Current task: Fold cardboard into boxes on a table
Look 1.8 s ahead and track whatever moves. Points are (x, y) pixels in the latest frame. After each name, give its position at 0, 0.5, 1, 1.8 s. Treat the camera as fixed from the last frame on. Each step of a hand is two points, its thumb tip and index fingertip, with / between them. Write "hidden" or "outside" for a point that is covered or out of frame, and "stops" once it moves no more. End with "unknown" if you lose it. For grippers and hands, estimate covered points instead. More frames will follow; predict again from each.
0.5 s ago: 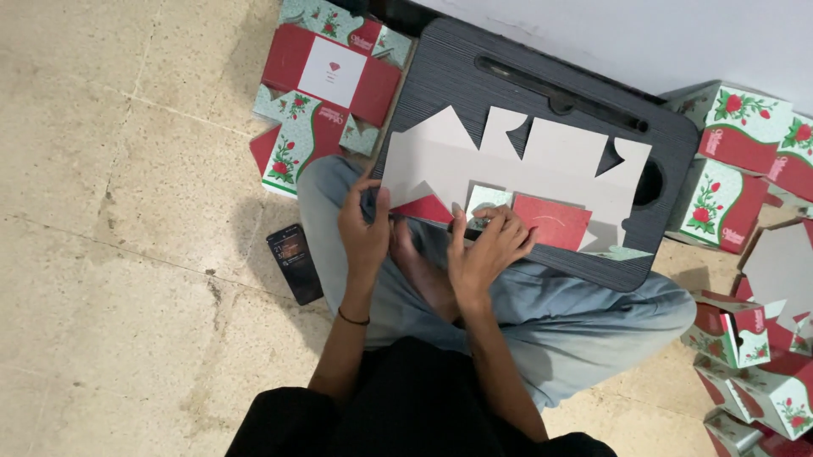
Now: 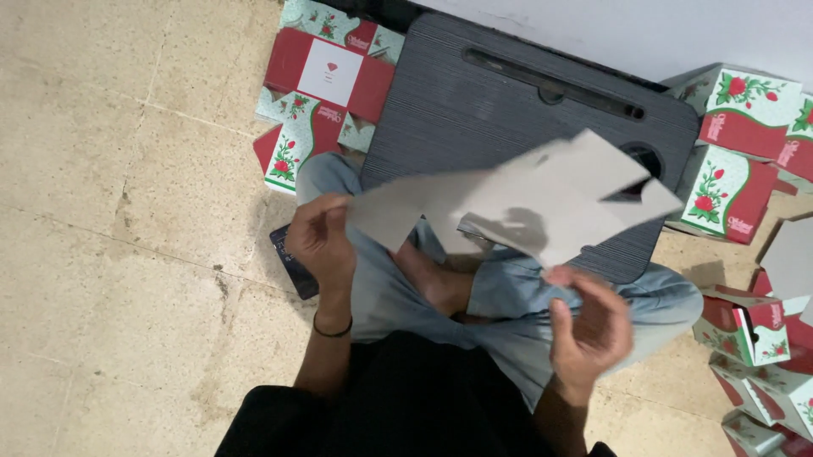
flat printed cardboard box blank: (521, 203) (477, 327) (563, 236) (582, 247)
left hand: (339, 209)/(343, 202) (380, 317)/(386, 315) (399, 295)/(407, 302) (471, 231)/(458, 217)
right hand: (544, 296)/(577, 283) (531, 346)/(518, 314) (562, 269)/(577, 264) (559, 308)/(524, 350)

